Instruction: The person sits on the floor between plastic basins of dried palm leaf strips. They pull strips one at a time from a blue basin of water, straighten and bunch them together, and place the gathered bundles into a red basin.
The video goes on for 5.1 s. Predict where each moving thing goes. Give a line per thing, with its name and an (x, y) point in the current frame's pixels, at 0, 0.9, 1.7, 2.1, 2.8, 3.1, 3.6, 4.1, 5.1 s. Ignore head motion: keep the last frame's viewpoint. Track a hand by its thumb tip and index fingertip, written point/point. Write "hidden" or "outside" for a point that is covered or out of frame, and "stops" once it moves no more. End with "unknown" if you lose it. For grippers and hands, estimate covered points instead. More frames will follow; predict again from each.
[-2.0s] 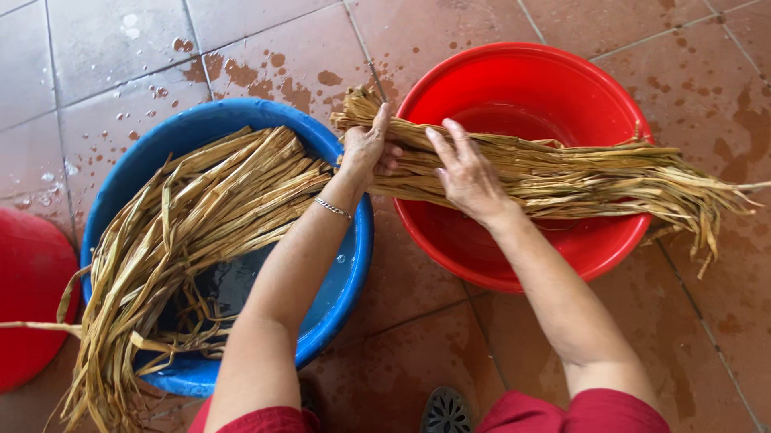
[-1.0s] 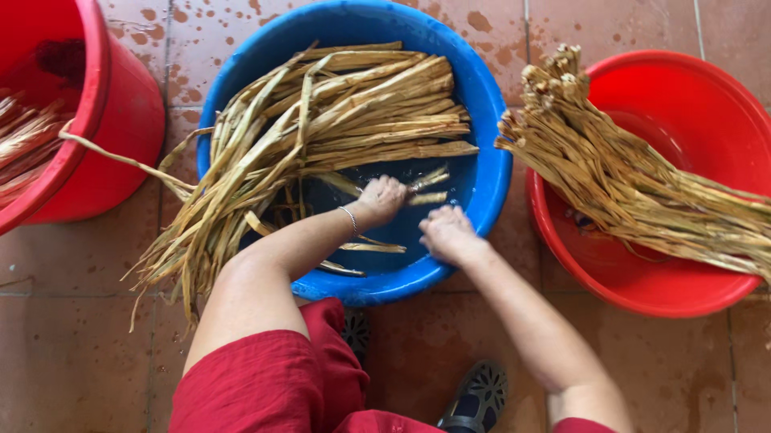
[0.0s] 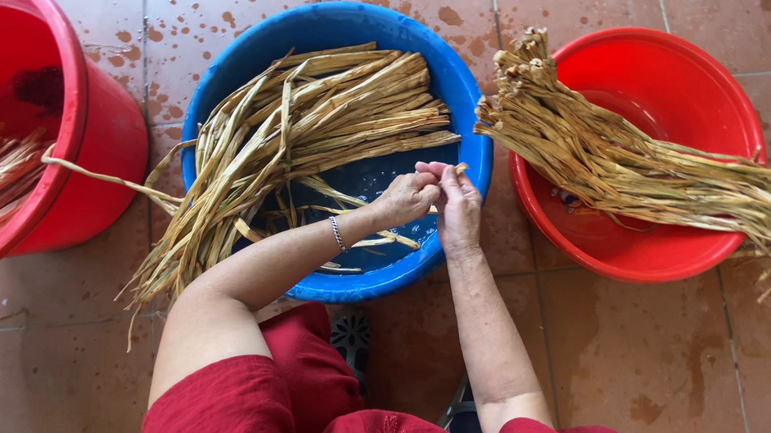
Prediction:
small bunch of palm leaf strips: (428, 202) (452, 224) (434, 227) (426, 214) (486, 208) (505, 223) (502, 196) (437, 220) (477, 205)
left hand: (436, 185)/(438, 196) (351, 239)/(341, 246) (415, 201)/(411, 203) (452, 184)/(450, 197) (484, 214)/(473, 219) (431, 239)/(428, 241) (347, 200)/(354, 192) (397, 221)/(391, 222) (430, 230)/(421, 231)
right hand: (452, 168)/(430, 168) (616, 159)/(595, 162) (459, 193)/(448, 187) (458, 183)/(442, 168) (554, 171)/(543, 175) (644, 188)/(642, 198) (645, 181)/(625, 185) (463, 174)/(462, 174) (591, 155)/(577, 165)

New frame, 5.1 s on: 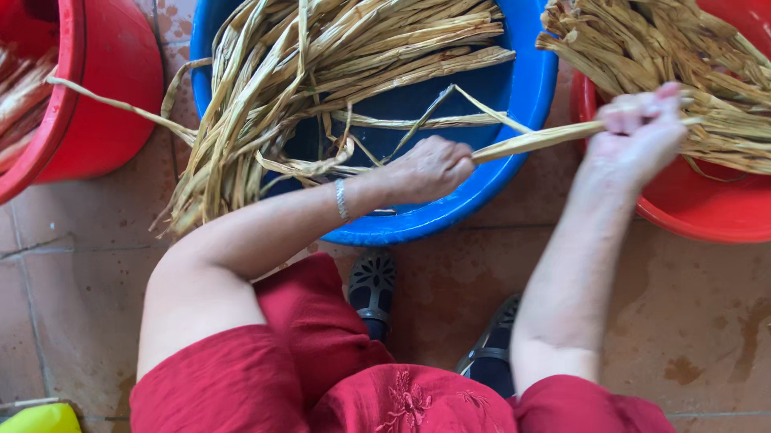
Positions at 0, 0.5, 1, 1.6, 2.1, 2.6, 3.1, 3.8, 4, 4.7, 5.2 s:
small bunch of palm leaf strips: (530, 142) (593, 150) (479, 184) (489, 169) (498, 155) (500, 151) (533, 154) (577, 149) (604, 148) (641, 140) (462, 168)
left hand: (471, 170)/(459, 171) (404, 176)/(403, 175) (425, 99)/(423, 107) (461, 108)/(461, 111) (514, 120)/(513, 114) (506, 124)/(494, 146) (540, 139)/(532, 146) (464, 174)/(457, 181) (431, 183)/(418, 187) (371, 165)/(367, 169) (415, 82)/(409, 75)
right hand: (693, 77)/(672, 91) outside (563, 107)/(533, 116) (545, 104)/(530, 96) (540, 106)/(519, 87) (557, 103)/(526, 103) (612, 108)/(582, 119) (742, 98)/(726, 99) outside outside (491, 100)/(489, 94)

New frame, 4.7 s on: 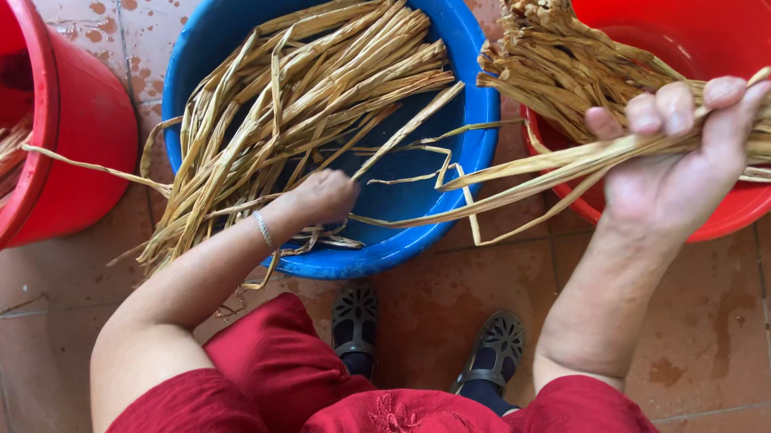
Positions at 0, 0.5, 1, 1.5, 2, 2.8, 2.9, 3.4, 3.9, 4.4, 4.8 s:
small bunch of palm leaf strips: (566, 162) (421, 198) (419, 184) (454, 179) (533, 179) (483, 191) (474, 192) (444, 202) (431, 184) stops
left hand: (341, 201)/(337, 205) (375, 122)/(369, 116) (425, 136)/(431, 146) (463, 171)/(442, 180) (416, 213)/(403, 213) (396, 129)/(398, 134) (428, 113)/(420, 117) (398, 126)/(398, 123) (436, 152)/(433, 140) (449, 148)/(451, 163) (463, 137)/(461, 152)
right hand: (759, 108)/(702, 121) (438, 136)/(436, 130) (442, 123)/(422, 116) (524, 132)/(504, 133) (672, 124)/(658, 127) (608, 140)/(569, 148) (583, 146)/(544, 153) (483, 137)/(474, 137) (455, 126)/(442, 107) (467, 123)/(451, 119) (491, 118)/(466, 117)

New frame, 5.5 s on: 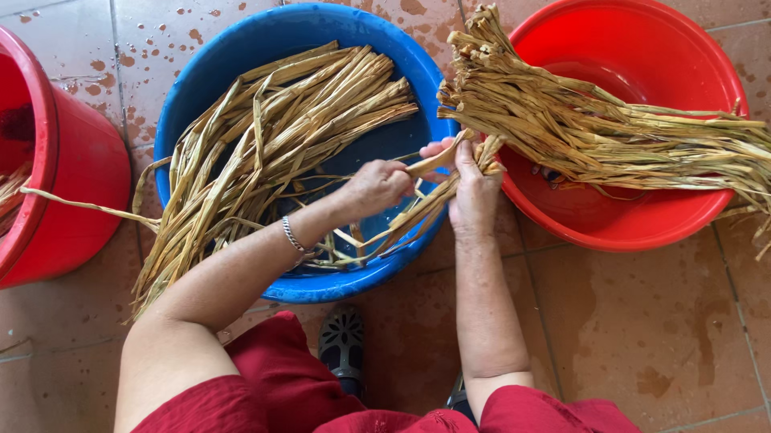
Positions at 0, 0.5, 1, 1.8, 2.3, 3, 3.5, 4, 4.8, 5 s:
small bunch of palm leaf strips: (431, 198) (402, 195) (400, 188) (387, 194) (394, 209) (384, 213) (405, 205) (411, 201) (461, 172) (481, 172)
left hand: (404, 175)/(406, 193) (382, 182)/(385, 169) (341, 141)/(343, 130) (345, 159)/(340, 137) (373, 199)/(376, 202) (372, 195)/(375, 188) (354, 166)/(361, 152) (360, 207)/(366, 181) (425, 190)/(428, 206) (420, 203)/(420, 216)
right hand: (469, 139)/(455, 138) (408, 170)/(395, 151) (404, 177)/(400, 157) (391, 184)/(387, 180) (390, 184)/(388, 175) (374, 197)/(376, 183) (423, 143)/(408, 131) (445, 147)/(451, 138) (546, 91)/(531, 106) (587, 90)/(566, 96)

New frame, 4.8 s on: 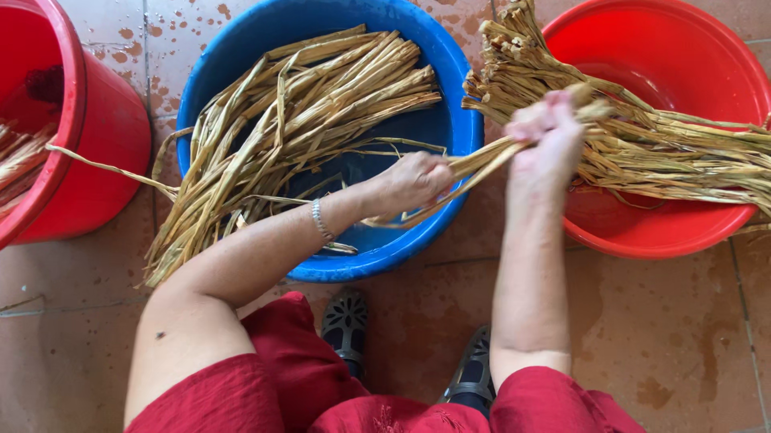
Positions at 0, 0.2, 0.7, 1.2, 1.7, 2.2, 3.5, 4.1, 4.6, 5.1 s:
small bunch of palm leaf strips: (482, 162) (502, 164) (536, 168) (534, 162) (464, 165) (347, 226) (388, 189) (419, 177) (492, 167) (509, 157)
left hand: (445, 177)/(447, 193) (439, 190)/(438, 203) (410, 216)/(408, 225) (350, 202)/(350, 191) (345, 238)/(351, 233) (300, 109)/(300, 105) (372, 148)/(377, 153) (403, 168)/(409, 178) (374, 208)/(376, 209) (303, 233)/(299, 228)
right hand: (576, 86)/(559, 100) (617, 90)/(596, 94) (703, 99)/(683, 95) (724, 92)/(701, 103) (559, 88)/(531, 98) (313, 215)/(311, 215) (369, 134)/(374, 133) (458, 118)/(440, 125) (628, 110)/(612, 111) (684, 97)/(644, 101)

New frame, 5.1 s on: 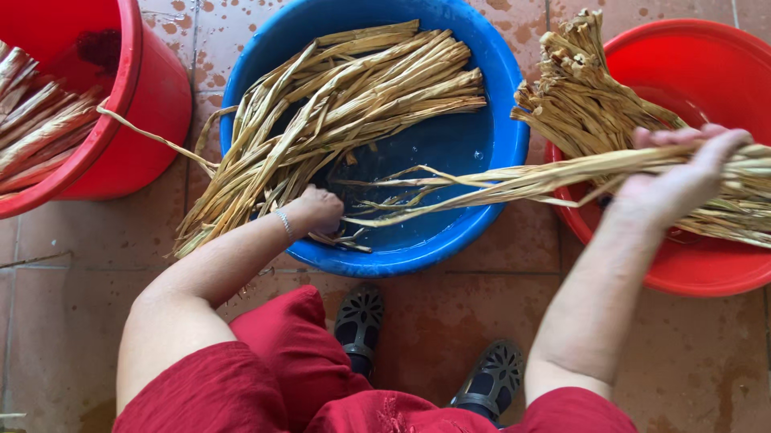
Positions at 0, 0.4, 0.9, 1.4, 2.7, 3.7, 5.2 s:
small bunch of palm leaf strips: (554, 174) (443, 188) (443, 200) (459, 193) (461, 188) (454, 190) (455, 189)
left hand: (331, 223)/(328, 218) (386, 134)/(392, 121) (404, 132)/(410, 117) (391, 116)/(393, 115) (419, 161)/(422, 175) (431, 176)/(448, 157) (434, 168)/(447, 145)
right hand: (756, 136)/(711, 135) (491, 133)/(476, 139) (468, 150)/(459, 149) (485, 139)/(481, 134) (461, 153)/(458, 151) (449, 164)/(446, 165) (484, 133)/(472, 133)

